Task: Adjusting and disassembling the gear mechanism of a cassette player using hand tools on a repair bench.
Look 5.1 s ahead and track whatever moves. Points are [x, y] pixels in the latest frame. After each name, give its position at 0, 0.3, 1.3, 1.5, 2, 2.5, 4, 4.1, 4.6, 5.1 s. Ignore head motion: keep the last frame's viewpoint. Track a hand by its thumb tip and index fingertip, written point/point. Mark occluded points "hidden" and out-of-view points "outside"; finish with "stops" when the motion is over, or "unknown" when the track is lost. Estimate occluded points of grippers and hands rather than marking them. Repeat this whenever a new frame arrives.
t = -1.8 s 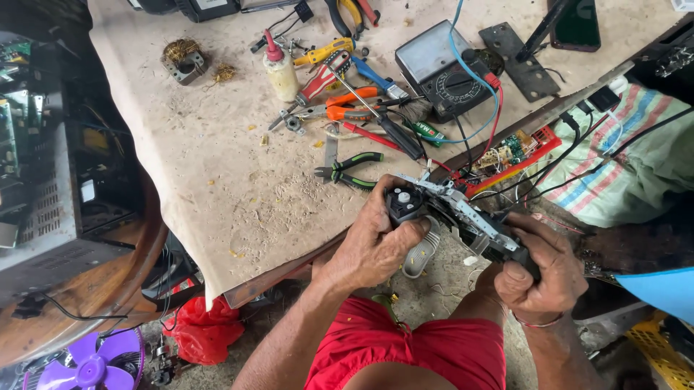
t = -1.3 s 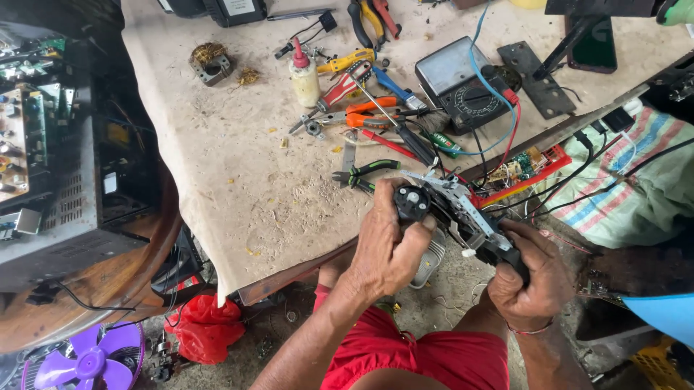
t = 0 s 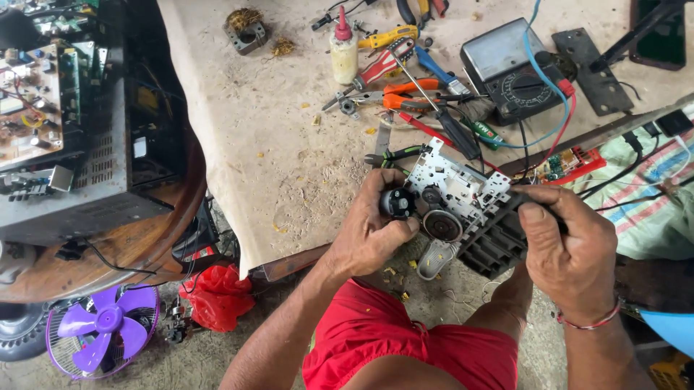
cassette player mechanism: [461, 206] [411, 181] [297, 157] [295, 155] [289, 153] [297, 161] [303, 184] [300, 183] [307, 181] [312, 176]
green and black cutting pliers: [393, 158] [395, 158] [402, 157] [423, 112] hidden hidden [436, 118] stops
flat metal blade: [383, 136] [383, 136] [383, 136] [383, 136] [383, 136] [383, 136] [396, 166] [398, 172] [420, 192] hidden
left hand: [411, 223]/[405, 186] [373, 200]/[352, 167] [290, 201]/[253, 185] [284, 198]/[254, 180] [275, 191]/[252, 177] [273, 196]/[252, 175] [278, 200]/[253, 174] [276, 204]/[252, 177] [278, 203]/[259, 169] [280, 193]/[253, 169]
right hand: [526, 208]/[519, 193] [462, 176]/[455, 164] [400, 167]/[399, 138] [423, 133]/[422, 103] [389, 141]/[374, 144] [397, 146]/[399, 147] [412, 228]/[388, 171] [417, 231]/[386, 167] [430, 218]/[408, 184] [383, 271]/[364, 262]

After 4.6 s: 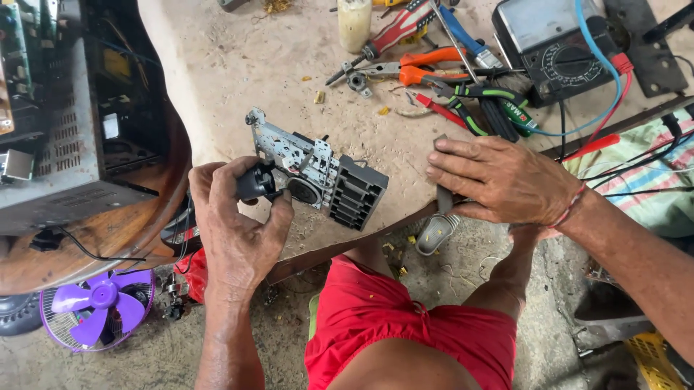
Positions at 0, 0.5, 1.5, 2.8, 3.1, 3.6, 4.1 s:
cassette player mechanism: [312, 173] [320, 169] [349, 134] [353, 124] stops
left hand: [279, 200]/[255, 160] [282, 190]/[247, 159] [329, 181]/[292, 155] [304, 173]/[290, 105] [308, 174]/[292, 105] [307, 177]/[291, 111] [306, 178]/[293, 113]
right hand: [449, 209]/[427, 172] [406, 287]/[384, 274] [351, 172]/[361, 167] [379, 167]/[366, 157] [364, 164]/[366, 176] [367, 162]/[360, 175] [365, 164]/[360, 179]

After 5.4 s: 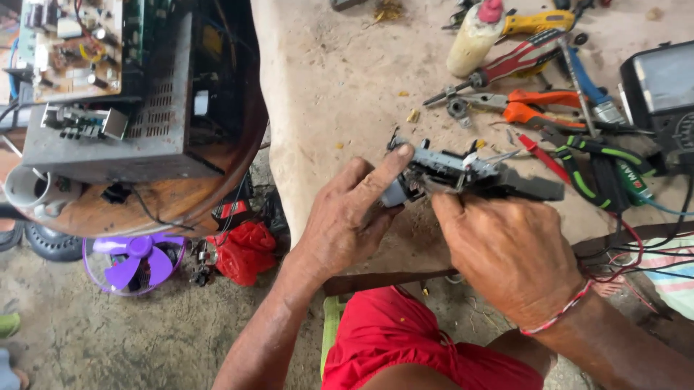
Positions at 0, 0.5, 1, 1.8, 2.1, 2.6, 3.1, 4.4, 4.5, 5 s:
cassette player mechanism: [461, 173] [459, 175] [462, 177] [463, 178] [459, 171] [457, 178] [424, 182] [560, 207] [568, 204] [624, 227]
flat metal blade: hidden hidden hidden hidden [490, 274] [544, 177] [582, 218] stops
left hand: [391, 210]/[401, 150] [395, 210]/[403, 150] [391, 210]/[403, 152] [388, 216]/[395, 154] [393, 206]/[373, 145] [404, 212]/[393, 172] [408, 215]/[373, 156] [494, 237]/[461, 186] [488, 230]/[468, 182] [502, 238]/[494, 204]
right hand: [464, 215]/[451, 218] [464, 215]/[447, 212] [457, 215]/[441, 205] [460, 220]/[442, 205] [526, 267]/[519, 260] [532, 214]/[552, 157] [436, 210]/[476, 187] [577, 254]/[655, 246] [590, 255]/[669, 247] [645, 275]/outside

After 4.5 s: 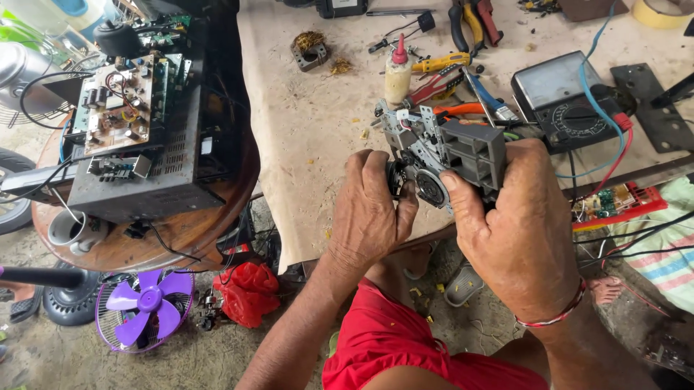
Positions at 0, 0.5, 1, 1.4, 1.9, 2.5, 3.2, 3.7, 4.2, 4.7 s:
cassette player mechanism: [439, 154] [471, 160] [468, 172] [479, 164] [456, 159] [461, 169] [432, 178] [441, 186] [424, 184] [406, 163]
left hand: [407, 190]/[383, 156] [409, 188]/[403, 168] [408, 187]/[408, 176] [460, 195]/[414, 169] [398, 151]/[402, 156] [414, 135]/[414, 168] [388, 151]/[392, 171] [377, 171]/[383, 177] [373, 172]/[360, 176] [371, 182]/[354, 162]
right hand: [450, 178]/[485, 160] [482, 184]/[523, 158] [489, 198]/[517, 170] [499, 191]/[534, 166] [477, 195]/[518, 180] [473, 205]/[507, 189] [446, 209]/[468, 214] [492, 209]/[509, 199] [472, 204]/[479, 192] [445, 160]/[456, 140]

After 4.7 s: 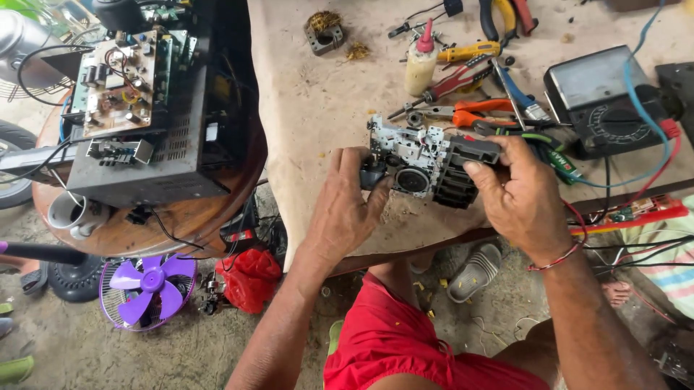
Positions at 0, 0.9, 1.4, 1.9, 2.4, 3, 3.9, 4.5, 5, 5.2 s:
cassette player mechanism: [425, 163] [428, 160] [431, 158] [433, 161] [426, 158] [418, 164] [397, 209] [390, 188] [398, 187] [409, 183]
green and black cutting pliers: [534, 139] [534, 139] [524, 139] [544, 121] [424, 195] [416, 194] [536, 212] [481, 170] stops
left hand: [386, 182]/[369, 159] [394, 184]/[384, 139] [401, 184]/[383, 142] [399, 192]/[384, 148] [389, 198]/[379, 152] [372, 202]/[377, 156] [366, 194]/[354, 160] [364, 191]/[345, 164] [366, 195]/[343, 165] [372, 203]/[351, 169]
right hand: [469, 162]/[483, 141] [518, 148]/[525, 123] [537, 151]/[550, 123] [542, 137]/[561, 113] [419, 216]/[444, 217] [407, 212]/[431, 211] [514, 227]/[541, 197] [432, 231]/[450, 156] [418, 235]/[416, 186] [438, 207]/[425, 177]

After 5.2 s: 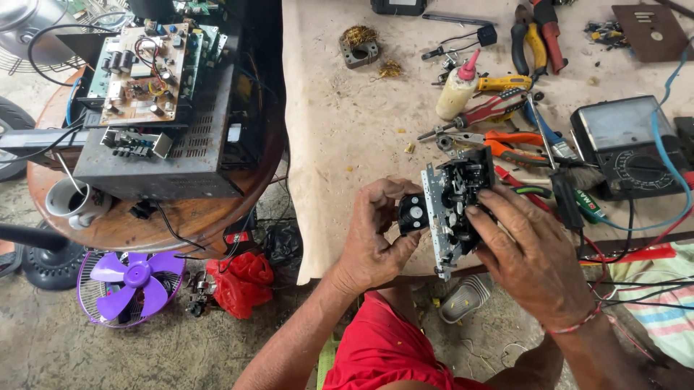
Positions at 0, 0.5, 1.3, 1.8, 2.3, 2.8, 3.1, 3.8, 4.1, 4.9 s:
cassette player mechanism: [453, 211] [446, 193] [441, 188] [428, 193] [423, 201] [399, 178] [400, 188] [395, 191] [395, 184] [396, 182]
red and white screwdriver: [488, 109] [488, 109] [488, 109] [488, 109] [488, 109] [488, 109] [488, 109] [488, 109] [496, 115] [527, 279]
left hand: [417, 229]/[398, 193] [421, 229]/[405, 194] [428, 229]/[405, 197] [423, 233]/[403, 202] [427, 266]/[419, 236] [414, 247]/[403, 220] [423, 249]/[418, 209] [418, 254]/[421, 211] [403, 244]/[413, 217] [402, 234]/[408, 217]
right hand: [475, 237]/[469, 207] [477, 206]/[463, 189] [466, 264]/[489, 205] [456, 249]/[456, 227] [459, 255]/[458, 242] [464, 210]/[457, 189] [557, 190]/[563, 162] [526, 112]/[503, 93] [521, 127]/[513, 94] [551, 312]/[565, 270]

